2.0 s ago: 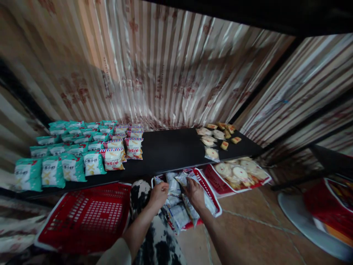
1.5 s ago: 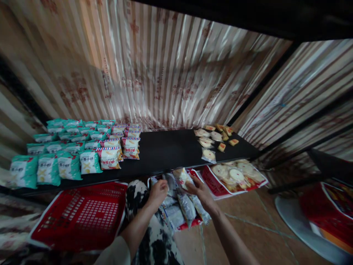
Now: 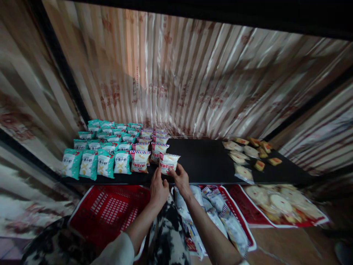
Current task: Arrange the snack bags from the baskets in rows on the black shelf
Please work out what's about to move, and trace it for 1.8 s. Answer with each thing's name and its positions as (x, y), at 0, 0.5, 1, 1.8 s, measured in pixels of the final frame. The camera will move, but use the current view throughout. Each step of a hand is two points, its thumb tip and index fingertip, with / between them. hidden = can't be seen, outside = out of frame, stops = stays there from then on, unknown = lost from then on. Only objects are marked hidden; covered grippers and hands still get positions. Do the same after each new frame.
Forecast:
white snack bag with striped edges: (168, 163) (162, 161) (159, 162) (159, 161)
right hand: (170, 168)/(171, 163) (163, 166)/(164, 161) (161, 166)/(162, 161) (162, 164)/(164, 158)

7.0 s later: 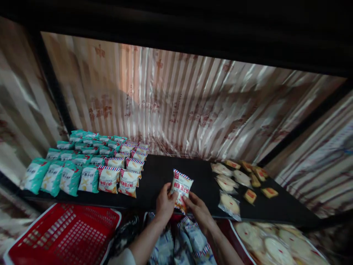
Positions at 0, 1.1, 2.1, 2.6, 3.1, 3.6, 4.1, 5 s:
white snack bag with striped edges: (180, 191) (156, 150) stops
white snack bag with striped edges: hidden hidden hidden hidden (158, 236) (166, 246) (171, 242) (176, 206)
left hand: (176, 193)/(172, 185) (158, 162)/(156, 158) (161, 169)/(162, 165) (169, 230)/(174, 225) (154, 251)/(158, 232) (167, 244)/(163, 235) (159, 234)/(163, 235) (155, 216)/(159, 210)
right hand: (183, 195)/(182, 191) (157, 155)/(159, 154) (168, 164)/(169, 161) (196, 237)/(193, 233) (181, 251)/(176, 245) (189, 255)/(183, 244) (191, 250)/(191, 233) (184, 210)/(181, 205)

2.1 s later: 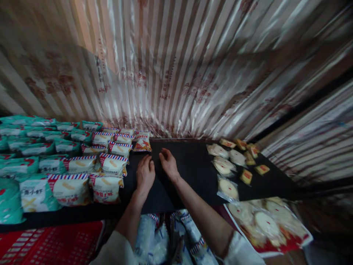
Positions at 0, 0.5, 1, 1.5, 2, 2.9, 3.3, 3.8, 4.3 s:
white snack bag with striped edges: hidden hidden (150, 240) (161, 261) (168, 262) (174, 216) (163, 189) (154, 157) (145, 147)
left hand: (151, 162)/(153, 156) (166, 241)/(170, 231) outside/(151, 238) outside/(159, 251) outside/(158, 262) (146, 238)/(151, 225) (152, 202)/(147, 194) (143, 176)/(143, 166) (144, 170)/(143, 160)
right hand: (161, 153)/(162, 149) (198, 244)/(193, 234) outside/(175, 259) outside/(183, 255) outside/(193, 245) (191, 241)/(183, 223) (169, 197)/(166, 184) (155, 162)/(160, 156) (146, 152)/(149, 149)

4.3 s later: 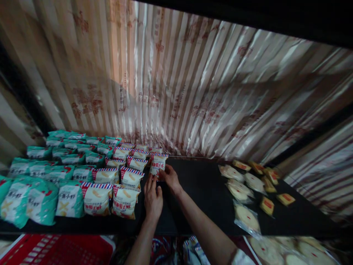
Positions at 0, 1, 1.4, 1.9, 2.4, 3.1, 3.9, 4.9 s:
white snack bag with striped edges: hidden hidden hidden hidden outside outside (195, 260) (162, 177)
left hand: (157, 187)/(156, 177) (156, 186)/(154, 175) (156, 186)/(155, 176) (166, 200)/(170, 197) outside outside outside/(182, 256) (159, 200)/(156, 184)
right hand: (160, 169)/(162, 166) (157, 168)/(158, 164) (156, 167)/(158, 164) (184, 201)/(183, 195) outside outside outside/(201, 262) (163, 184)/(163, 180)

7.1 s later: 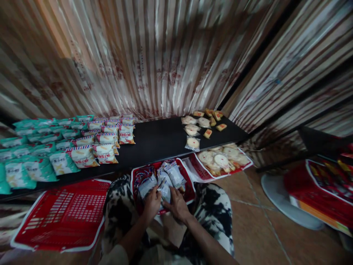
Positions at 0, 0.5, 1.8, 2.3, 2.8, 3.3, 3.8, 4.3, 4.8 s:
white snack bag with striped edges: (164, 191) (167, 197) (144, 175) (135, 157) (129, 144) (127, 140) (128, 140) (126, 141) (126, 143)
left hand: (159, 192)/(160, 187) (158, 197)/(159, 193) (140, 176)/(139, 174) (132, 160)/(129, 157) (126, 156)/(124, 148) (127, 155)/(125, 147) (127, 155)/(125, 146) (127, 156)/(126, 147) (140, 172)/(146, 168)
right hand: (166, 203)/(169, 187) (168, 199)/(167, 189) (148, 179)/(147, 176) (134, 161)/(136, 158) (128, 148)/(131, 145) (127, 146)/(129, 143) (128, 147)/(128, 144) (131, 149)/(133, 144) (156, 177)/(154, 175)

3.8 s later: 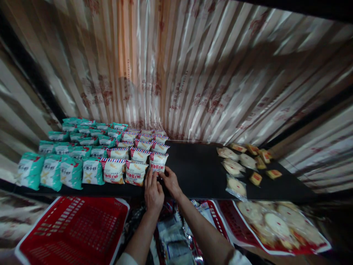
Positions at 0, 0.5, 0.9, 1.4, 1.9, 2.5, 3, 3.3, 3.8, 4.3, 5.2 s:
white snack bag with striped edges: hidden hidden (211, 230) (210, 225) (226, 258) outside outside outside (175, 234) (163, 202) (158, 175)
left hand: (157, 183)/(157, 171) (157, 185)/(158, 172) (172, 214)/(178, 209) (196, 261)/(201, 256) (211, 256)/(205, 249) outside/(204, 261) (196, 261)/(190, 249) (186, 234)/(181, 231) (167, 204)/(164, 204) (157, 179)/(159, 181) (151, 196)/(154, 185)
right hand: (159, 172)/(159, 167) (164, 176)/(164, 170) (189, 226)/(185, 220) (211, 237)/(210, 224) (233, 262)/(226, 247) (233, 258)/(223, 253) (210, 236)/(205, 230) (195, 229)/(193, 225) (182, 212)/(178, 206) (167, 214)/(165, 202) (157, 187)/(162, 178)

